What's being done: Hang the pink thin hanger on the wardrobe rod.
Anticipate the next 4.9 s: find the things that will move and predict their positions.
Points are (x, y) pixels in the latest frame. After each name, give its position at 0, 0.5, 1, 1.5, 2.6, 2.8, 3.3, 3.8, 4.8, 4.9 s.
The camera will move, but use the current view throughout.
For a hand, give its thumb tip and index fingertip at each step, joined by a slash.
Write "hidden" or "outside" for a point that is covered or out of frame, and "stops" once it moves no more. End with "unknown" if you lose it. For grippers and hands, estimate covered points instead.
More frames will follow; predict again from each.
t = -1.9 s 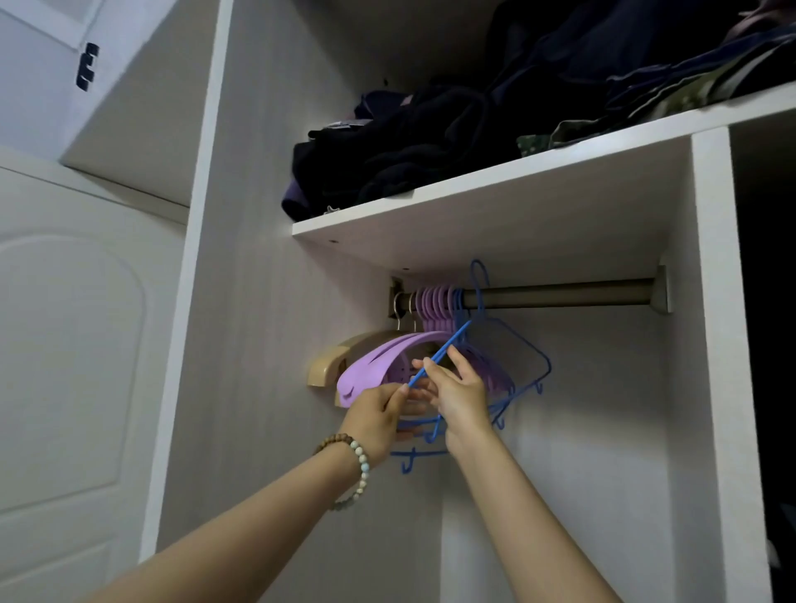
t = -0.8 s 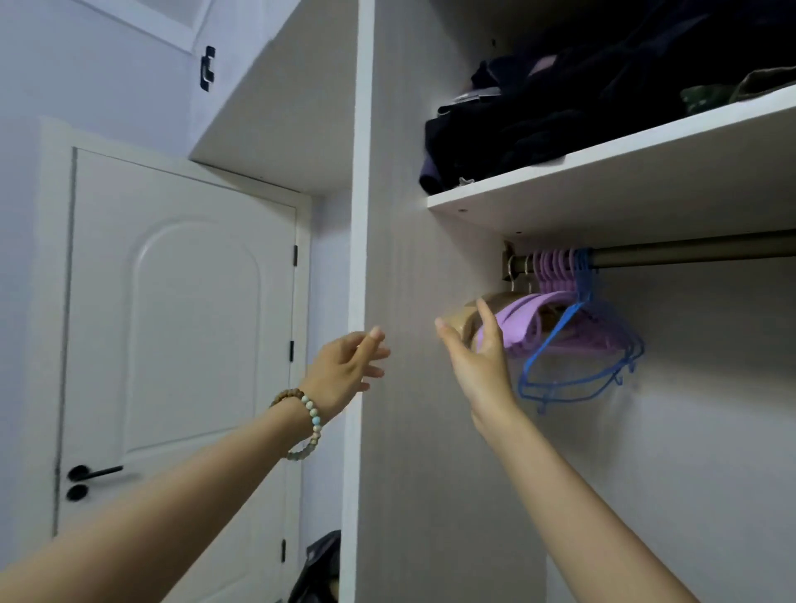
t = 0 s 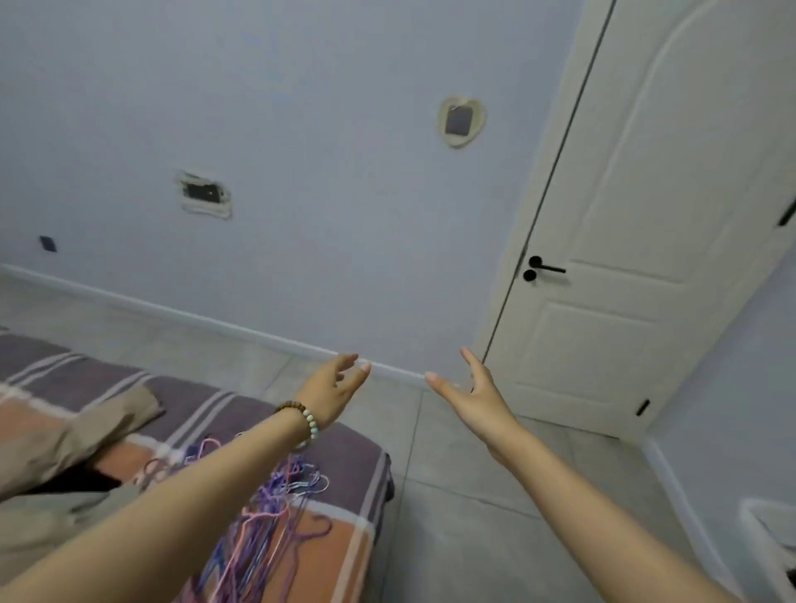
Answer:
pink thin hanger: hidden (207, 536) (207, 536) (209, 545) (569, 507) outside hidden hidden hidden hidden
left hand: (367, 365)/(359, 355) (179, 547)/(166, 550) outside outside (412, 409)/(427, 461) (634, 379)/(633, 438) unknown
right hand: (425, 369)/(459, 340) (255, 534)/(292, 500) outside outside (428, 423)/(432, 440) (656, 388)/(656, 412) unknown

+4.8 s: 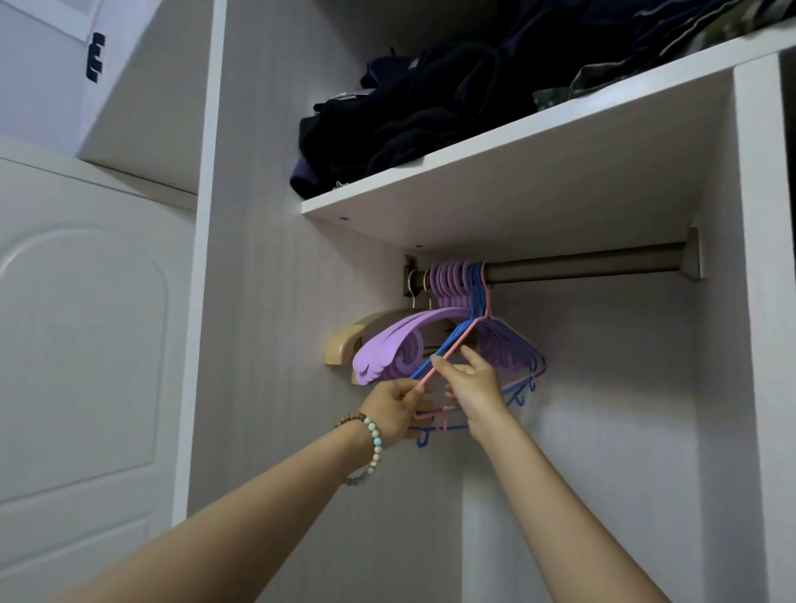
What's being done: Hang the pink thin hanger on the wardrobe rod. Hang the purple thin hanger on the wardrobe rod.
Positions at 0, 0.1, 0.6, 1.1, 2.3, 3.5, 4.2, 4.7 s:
purple thin hanger: hidden hidden hidden hidden hidden hidden outside (408, 459)
left hand: (421, 384)/(432, 388) (414, 382)/(423, 388) (215, 353)/(240, 358) outside unknown
right hand: (430, 357)/(457, 344) (428, 356)/(462, 344) (287, 318)/(338, 287) outside unknown

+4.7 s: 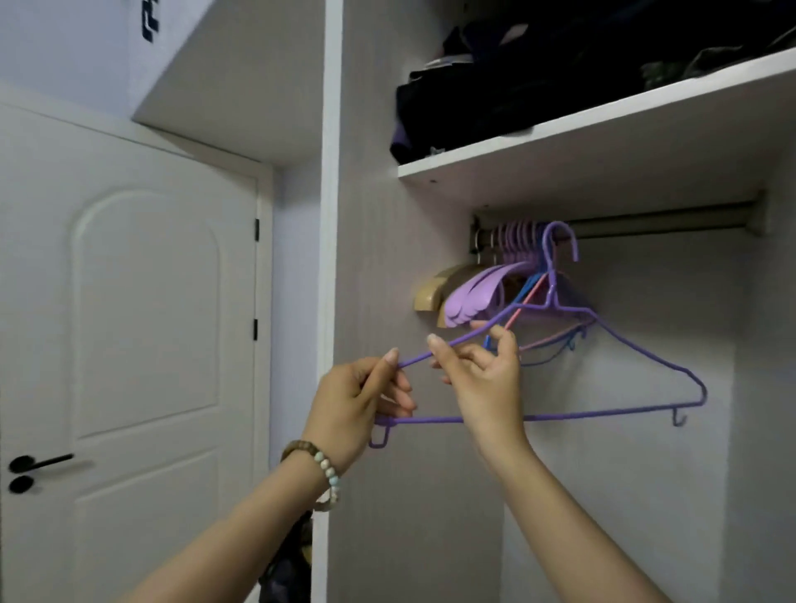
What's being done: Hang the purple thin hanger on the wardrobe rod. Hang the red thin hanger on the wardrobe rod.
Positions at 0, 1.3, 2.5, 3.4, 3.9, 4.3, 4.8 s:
purple thin hanger: (547, 364) (569, 305) hidden hidden hidden hidden hidden
left hand: (394, 351)/(409, 390) (511, 312)/(517, 321) outside unknown
right hand: (430, 340)/(468, 322) (522, 297)/(542, 284) outside unknown

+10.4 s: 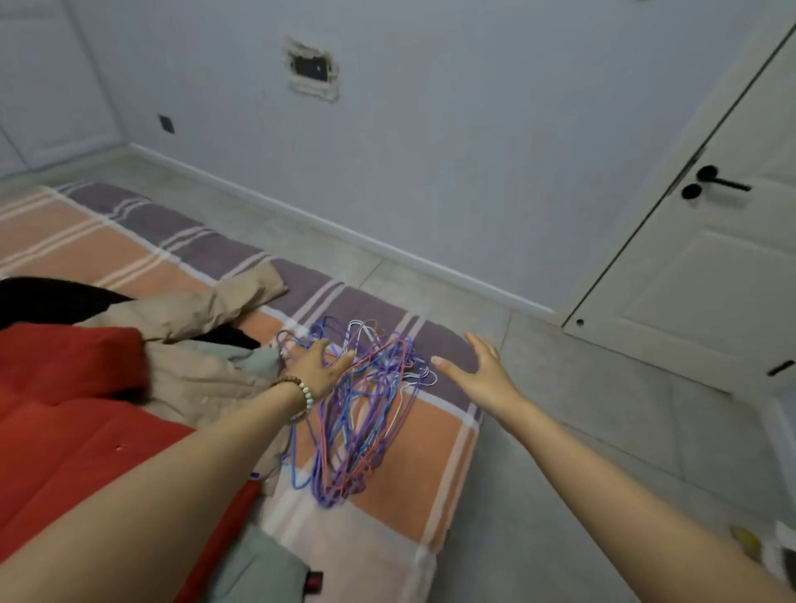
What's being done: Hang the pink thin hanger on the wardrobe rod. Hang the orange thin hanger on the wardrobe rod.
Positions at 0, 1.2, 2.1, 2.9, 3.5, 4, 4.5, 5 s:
dusty pink thin hanger: hidden (325, 422) (674, 318) hidden hidden hidden hidden hidden
left hand: (354, 356)/(328, 342) (304, 469)/(308, 473) (549, 320)/(554, 347) unknown
right hand: (430, 358)/(463, 329) (321, 482)/(319, 478) (596, 331)/(588, 333) unknown

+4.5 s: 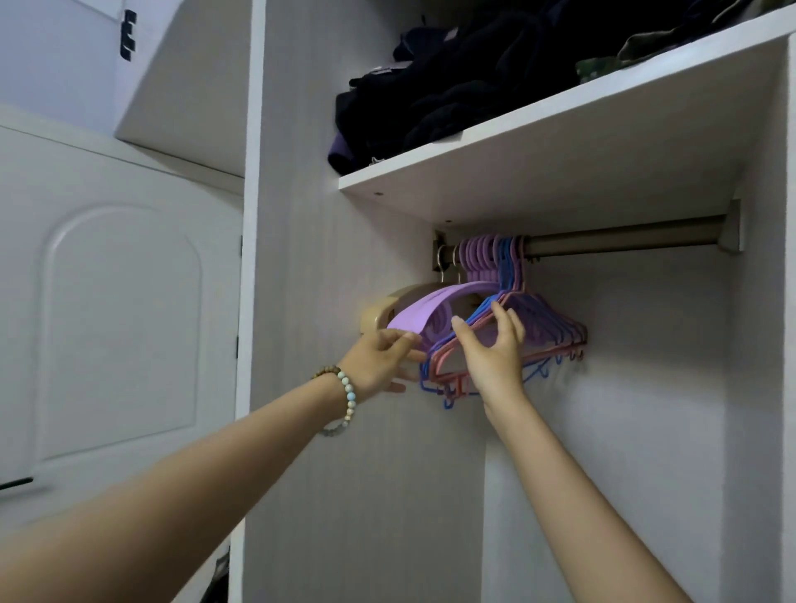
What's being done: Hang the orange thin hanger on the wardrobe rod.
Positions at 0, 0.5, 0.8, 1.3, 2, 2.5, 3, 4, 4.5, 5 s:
orange thin hanger: hidden hidden hidden hidden hidden hidden hidden outside (396, 432) (543, 337)
left hand: (414, 331)/(425, 339) (65, 346)/(99, 343) outside unknown
right hand: (455, 319)/(490, 298) (163, 333)/(233, 290) outside unknown

